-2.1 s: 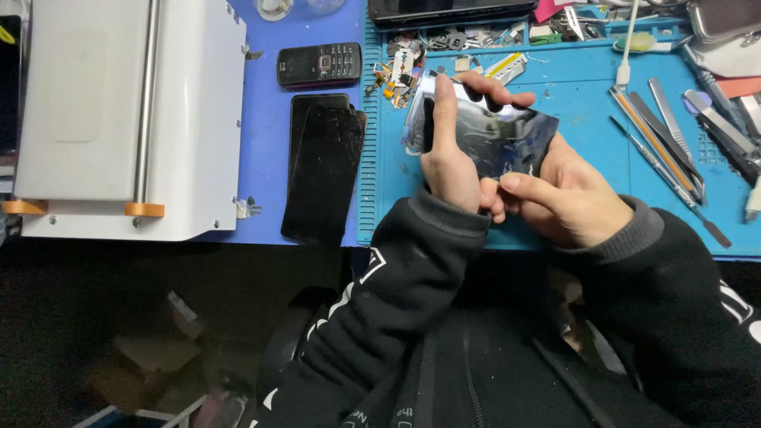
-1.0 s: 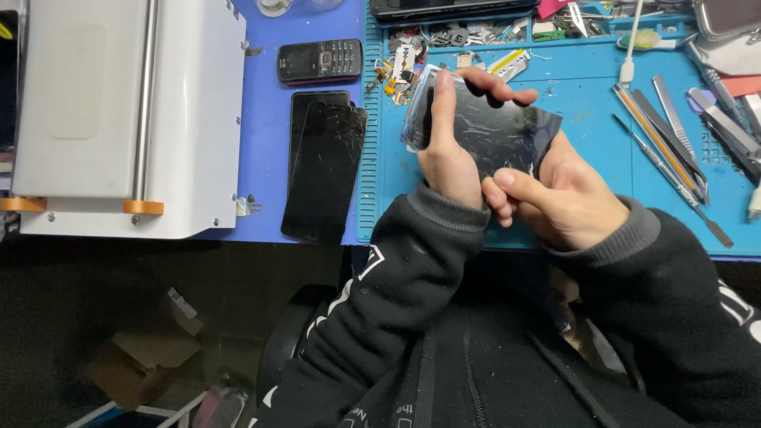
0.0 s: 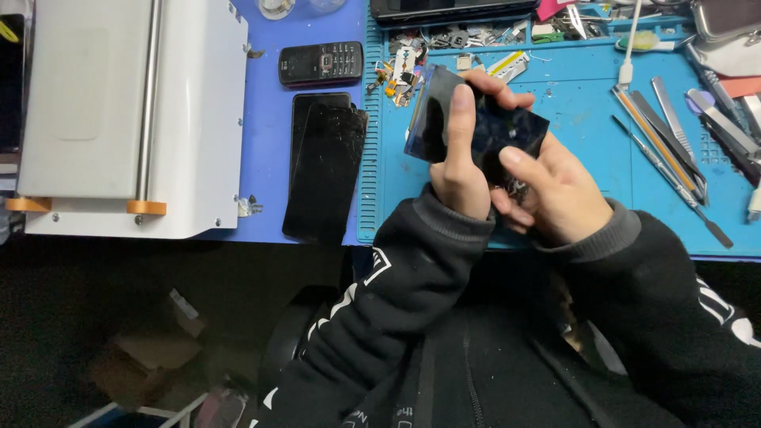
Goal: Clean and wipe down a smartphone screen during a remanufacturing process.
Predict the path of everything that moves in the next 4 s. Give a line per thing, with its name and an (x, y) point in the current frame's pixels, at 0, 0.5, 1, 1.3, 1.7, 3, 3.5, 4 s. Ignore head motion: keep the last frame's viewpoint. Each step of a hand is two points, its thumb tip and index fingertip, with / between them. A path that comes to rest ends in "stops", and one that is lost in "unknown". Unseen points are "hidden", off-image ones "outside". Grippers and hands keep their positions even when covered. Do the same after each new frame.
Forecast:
left hand: (456, 92)/(496, 94) (438, 89)/(486, 90) (438, 80)/(484, 87) (439, 84)/(485, 87) (451, 86)/(492, 89) (478, 75)/(507, 75) (438, 76)/(483, 80) (425, 72)/(476, 80)
right hand: (511, 154)/(500, 140) (527, 149)/(498, 130) (516, 167)/(496, 123) (502, 167)/(495, 126) (518, 152)/(497, 130) (495, 161)/(499, 127) (511, 175)/(503, 114) (508, 180)/(498, 110)

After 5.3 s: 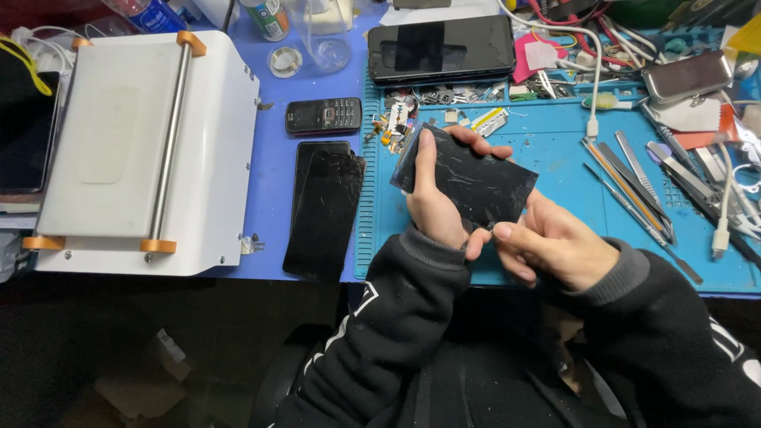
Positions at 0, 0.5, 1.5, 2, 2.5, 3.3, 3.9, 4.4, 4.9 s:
left hand: (422, 134)/(467, 141) (430, 136)/(472, 142) (427, 146)/(469, 148) (423, 146)/(465, 152) (422, 148)/(463, 154) (424, 148)/(468, 159) (419, 156)/(468, 159) (406, 147)/(464, 152) (402, 147)/(460, 147)
right hand: (498, 226)/(480, 196) (492, 217)/(484, 188) (512, 205)/(477, 182) (496, 245)/(479, 191) (492, 242)/(477, 193) (511, 220)/(473, 192) (501, 230)/(471, 201) (498, 245)/(475, 198) (494, 241)/(475, 198)

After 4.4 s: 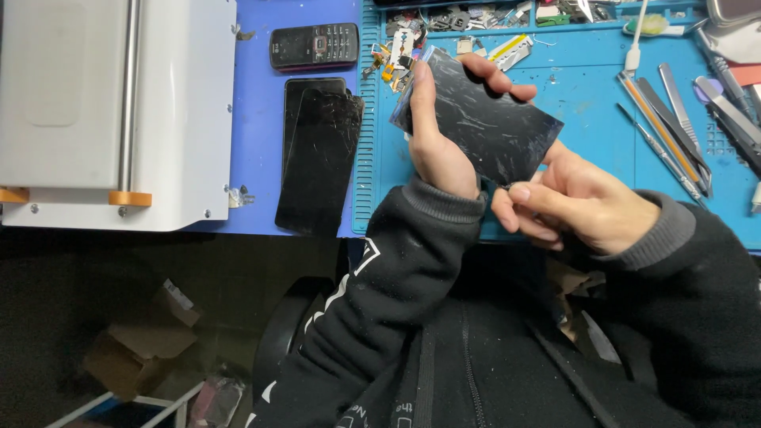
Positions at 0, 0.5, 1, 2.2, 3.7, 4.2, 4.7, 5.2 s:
left hand: (412, 68)/(484, 73) (408, 69)/(479, 67) (406, 72)/(482, 73) (405, 68)/(471, 77) (414, 76)/(471, 71) (410, 74)/(469, 72) (412, 70)/(476, 70) (411, 69)/(475, 71)
right hand: (518, 187)/(493, 133) (514, 182)/(493, 133) (505, 176)/(493, 143) (516, 184)/(514, 209) (509, 167)/(517, 207) (546, 165)/(512, 208) (524, 185)/(518, 212) (515, 184)/(518, 215)

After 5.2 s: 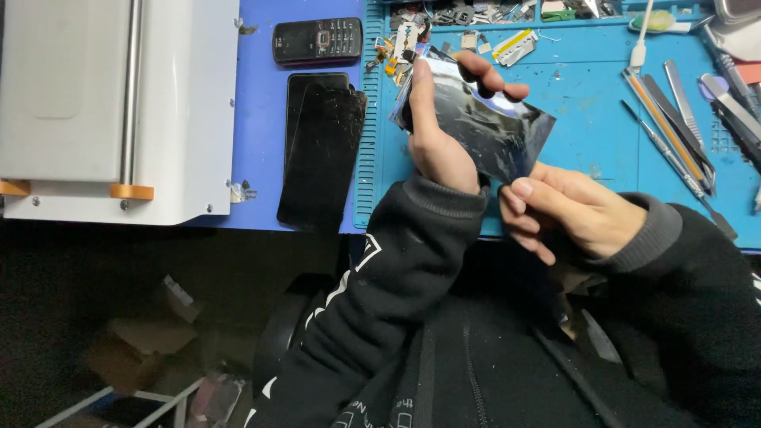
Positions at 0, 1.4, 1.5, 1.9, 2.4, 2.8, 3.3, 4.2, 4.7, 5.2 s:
black smartphone screen panel: (472, 115) (456, 110) (457, 111) (464, 110) (453, 110) (457, 110) (460, 110) (457, 110) (454, 111) (464, 110)
left hand: (413, 67)/(478, 68) (396, 68)/(459, 69) (397, 72)/(461, 63) (404, 69)/(471, 68) (392, 73)/(452, 62) (394, 71)/(457, 61) (403, 71)/(465, 71) (398, 74)/(460, 63) (395, 73)/(454, 64) (404, 72)/(474, 67)
right hand: (518, 183)/(520, 214) (525, 194)/(513, 212) (529, 195)/(514, 215) (501, 176)/(496, 193) (527, 175)/(518, 199) (513, 180)/(503, 194) (520, 187)/(505, 203) (536, 158)/(513, 193) (535, 165)/(524, 179) (556, 158)/(548, 166)

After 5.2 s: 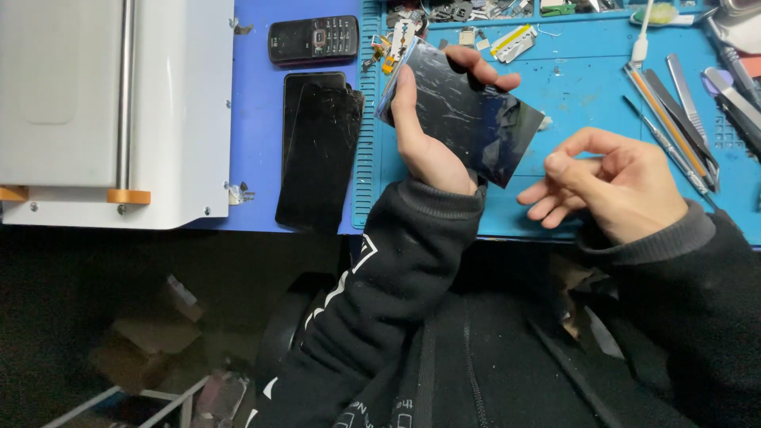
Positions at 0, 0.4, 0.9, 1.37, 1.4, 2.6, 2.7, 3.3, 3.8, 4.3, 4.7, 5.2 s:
black smartphone screen panel: (461, 112) (460, 102) (466, 105) (473, 114) (471, 111) (484, 108) (470, 105) (485, 113) (462, 108) (508, 162) (548, 162) (536, 207)
left hand: (400, 74)/(471, 68) (430, 62)/(452, 30) (429, 83)/(469, 59) (442, 83)/(487, 76) (436, 80)/(485, 73) (441, 89)/(498, 84) (413, 81)/(476, 76) (426, 93)/(490, 82) (390, 80)/(462, 78) (494, 95)/(550, 100) (513, 195)/(521, 193) (486, 208)/(483, 187)
right hand: (555, 159)/(547, 166) (598, 119)/(623, 101) (540, 136)/(503, 142) (494, 173)/(501, 170) (495, 177)/(499, 166) (509, 182)/(528, 207) (515, 188)/(509, 190) (510, 171)/(501, 189) (605, 161)/(602, 170) (572, 179)/(564, 191) (613, 180)/(604, 187) (611, 196)/(605, 196)

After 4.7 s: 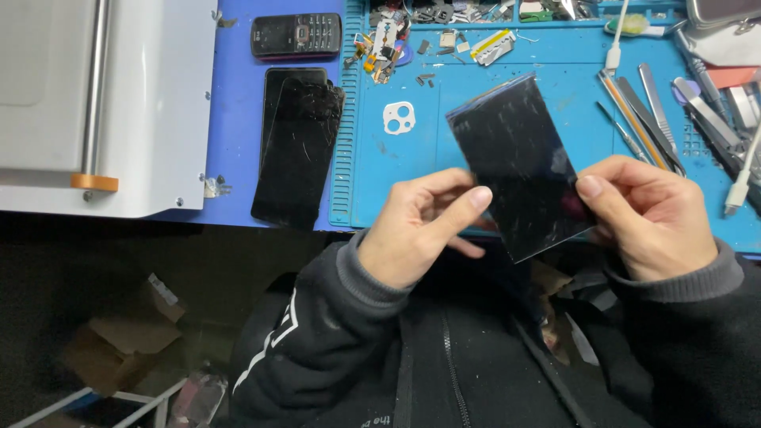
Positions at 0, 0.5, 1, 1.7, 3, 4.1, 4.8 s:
black smartphone screen panel: (521, 166) (506, 211) (473, 170) (473, 153) (480, 143) (472, 136) (465, 140)
small whitish wad of adhesive: (516, 121) (516, 121) (519, 117) (573, 134) (567, 129) (548, 122) hidden
left hand: (484, 198)/(494, 196) (457, 211)/(457, 189) (441, 195)/(425, 126) (464, 202)/(450, 113) (475, 190)/(472, 118) (523, 195)/(508, 146) (499, 175)/(498, 168)
right hand: (585, 186)/(577, 192) (583, 202)/(578, 202) (539, 127)/(531, 108) (597, 156)/(602, 142) (583, 157)/(592, 143) (572, 157)/(575, 130) (542, 155)/(523, 124)

